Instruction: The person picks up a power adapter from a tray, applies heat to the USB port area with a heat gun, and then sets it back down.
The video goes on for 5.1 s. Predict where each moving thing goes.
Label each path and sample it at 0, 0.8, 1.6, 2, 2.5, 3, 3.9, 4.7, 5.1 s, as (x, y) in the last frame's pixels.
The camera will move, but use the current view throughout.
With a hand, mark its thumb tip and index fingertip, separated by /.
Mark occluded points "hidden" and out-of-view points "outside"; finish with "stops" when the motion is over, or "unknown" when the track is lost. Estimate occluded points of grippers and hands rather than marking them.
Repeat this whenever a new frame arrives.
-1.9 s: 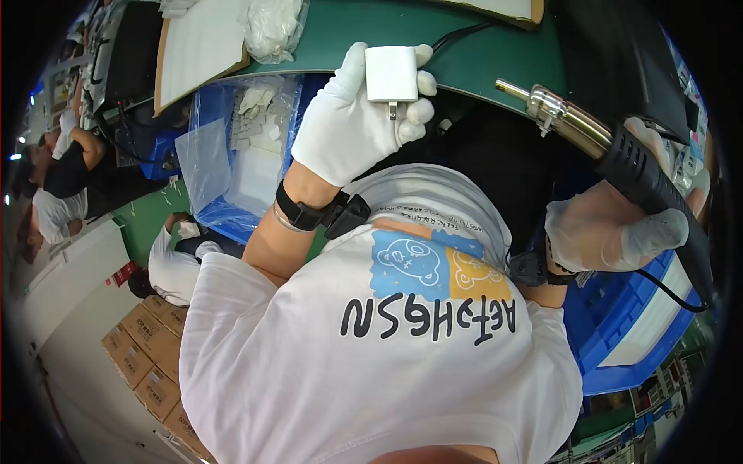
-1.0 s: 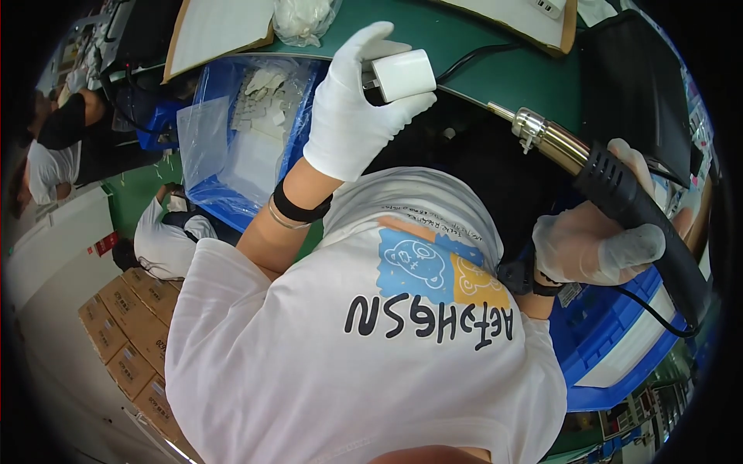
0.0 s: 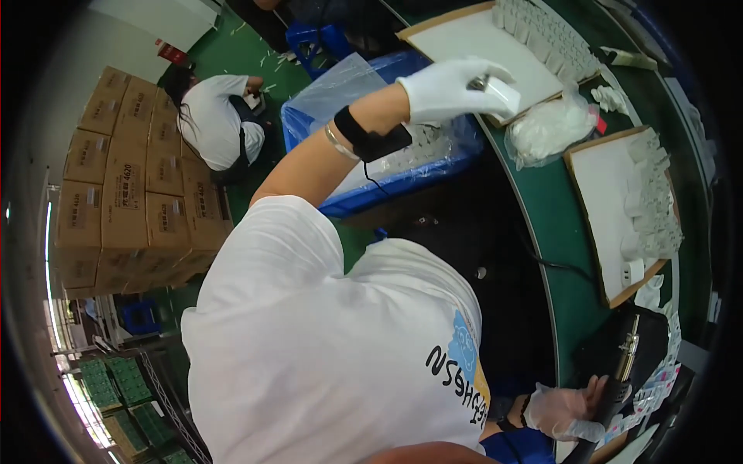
black heat gun with metal nozzle: (613, 394) (588, 410) (593, 423) (590, 419) (590, 398) (572, 386) (591, 376) (580, 370) (583, 369)
white USB power adapter: (499, 96) (489, 6) hidden hidden hidden hidden hidden hidden hidden
white USB power adapter: hidden hidden hidden (617, 218) (559, 254) (545, 263) hidden (541, 268) (542, 267)
left hand: (507, 114)/(511, 85) (488, 13)/(493, 3) (635, 254)/(649, 249) (605, 220)/(624, 210) (543, 282)/(574, 243) (529, 286)/(560, 252) unknown
right hand: (600, 434)/(623, 401) (578, 441)/(601, 427) (578, 456)/(599, 446) (571, 453)/(596, 436) (579, 445)/(608, 407) (579, 432)/(600, 382) (588, 403)/(603, 359) (576, 403)/(595, 361) (576, 401)/(595, 362)

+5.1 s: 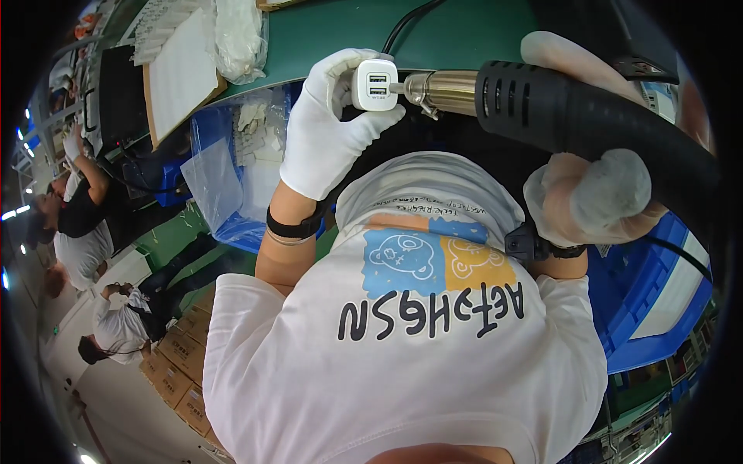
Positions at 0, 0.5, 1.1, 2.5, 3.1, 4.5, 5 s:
black heat gun with metal nozzle: (546, 107) (556, 105) (541, 132) (562, 126) (530, 130) (525, 102) (536, 104)
right hand: (603, 186)/(559, 62) (590, 211)/(564, 86) (555, 223)/(546, 107) (624, 188)/(574, 81) (601, 214)/(549, 76) (628, 184)/(613, 54) (664, 194)/(657, 67)

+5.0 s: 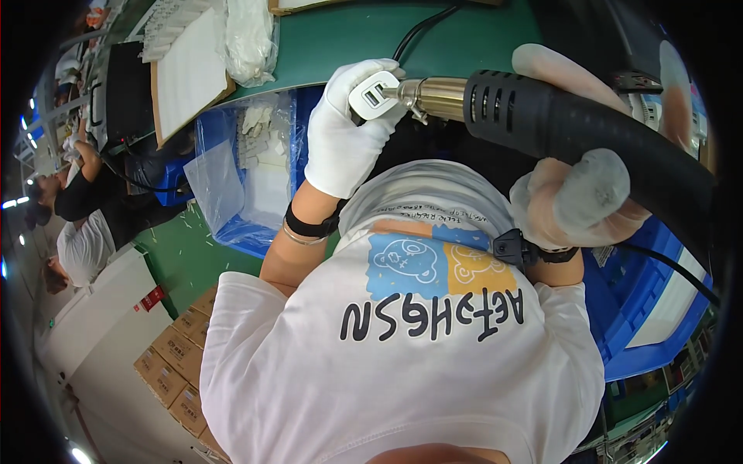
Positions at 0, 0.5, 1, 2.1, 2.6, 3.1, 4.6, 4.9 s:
black heat gun with metal nozzle: (540, 116) (615, 119) (605, 125) (598, 112) (610, 127) (622, 140) (648, 144) (618, 149)
white USB power adapter: (375, 95) (374, 84) (379, 79) (340, 78) (156, 68) (210, 6) hidden hidden
white USB power adapter: hidden hidden hidden hidden hidden hidden (375, 52) (397, 78)
left hand: (395, 113)/(389, 68) (383, 90)/(389, 59) (336, 63)/(397, 56) (367, 104)/(304, 48) (167, 67)/(151, 55) (214, 15)/outside (410, 90)/(387, 17) (422, 114)/(408, 47)
right hand: (656, 199)/(654, 81) (670, 207)/(646, 89) (670, 203)/(676, 112) (672, 184)/(667, 80) (675, 172)/(664, 94) (667, 178)/(672, 118) (697, 233)/(677, 112) (681, 247)/(615, 90)

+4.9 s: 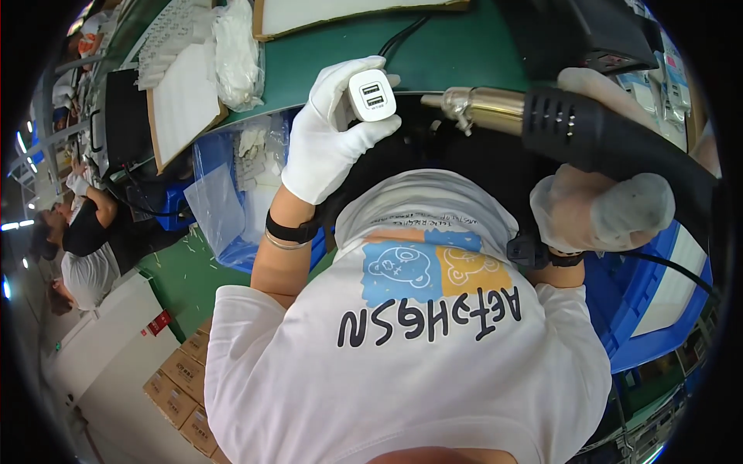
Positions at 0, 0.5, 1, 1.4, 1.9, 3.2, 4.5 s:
black heat gun with metal nozzle: (586, 133) (550, 122) (538, 116) (527, 120) (537, 116) (526, 117) (523, 122)
white USB power adapter: (371, 95) (382, 102) (385, 105) (384, 104) (372, 103) (364, 99) (362, 103)
left hand: (399, 128)/(380, 64) (403, 135)/(390, 72) (406, 136)/(391, 76) (405, 135)/(390, 79) (400, 126)/(382, 83) (385, 109)/(372, 72) (383, 113)/(369, 78)
right hand: (665, 223)/(581, 75) (633, 223)/(541, 82) (626, 211)/(544, 87) (607, 186)/(538, 86) (617, 181)/(536, 89) (609, 185)/(538, 73) (602, 190)/(544, 86)

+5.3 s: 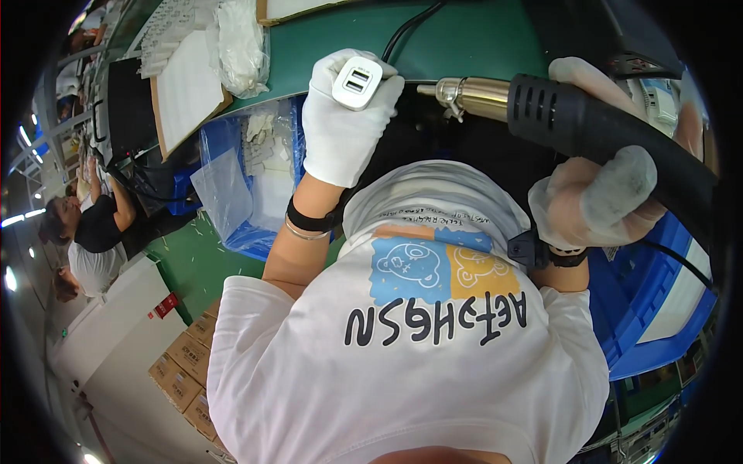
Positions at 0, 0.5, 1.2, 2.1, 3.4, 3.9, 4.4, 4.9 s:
black heat gun with metal nozzle: (571, 119) (554, 125) (544, 125) (558, 113) (534, 120) (526, 112) (587, 105) (622, 104)
left hand: (407, 95)/(371, 55) (393, 107)/(360, 55) (395, 101)/(363, 55) (407, 95)/(357, 60) (396, 89)/(348, 59) (399, 91)/(348, 58) (403, 92)/(356, 53) (309, 60)/(400, 62)
right hand: (646, 184)/(564, 83) (646, 181)/(568, 73) (619, 183)/(557, 69) (649, 177)/(567, 72) (583, 227)/(528, 99) (599, 224)/(523, 91) (649, 145)/(606, 63) (684, 173)/(668, 85)

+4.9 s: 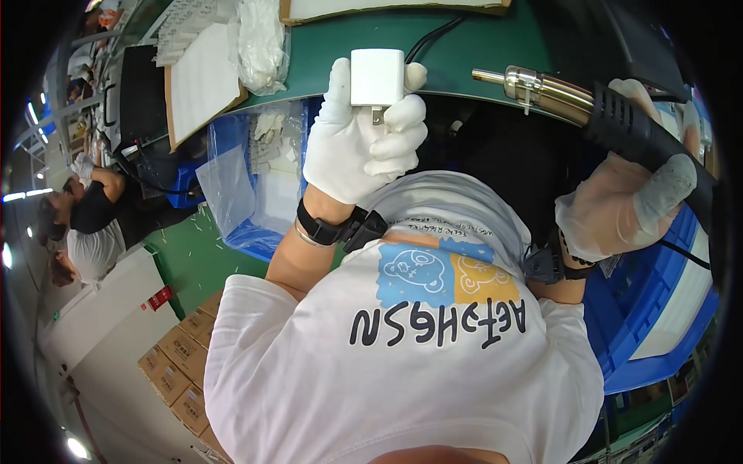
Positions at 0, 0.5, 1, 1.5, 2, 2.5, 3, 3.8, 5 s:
black heat gun with metal nozzle: (627, 128) (571, 138) (620, 136) (619, 142) (647, 168) (676, 213) (670, 205) (645, 149) (568, 151)
white USB power adapter: (377, 78) (367, 88) (297, 80) (208, 31) hidden hidden hidden hidden hidden
white USB power adapter: hidden hidden outside outside outside outside outside (387, 68) (399, 111)
left hand: (335, 63)/(424, 74) (395, 105)/(357, 66) (321, 93)/(283, 59) (215, 39)/(205, 22) outside outside outside (402, 98)/(386, 41) (412, 138)/(400, 86)
right hand: (680, 191)/(671, 111) (644, 209)/(651, 98) (682, 224)/(629, 94) (674, 204)/(660, 117) (681, 223)/(680, 151) (693, 298)/(705, 232) (690, 286)/(699, 223) (696, 243)/(696, 142) (619, 219)/(566, 133)

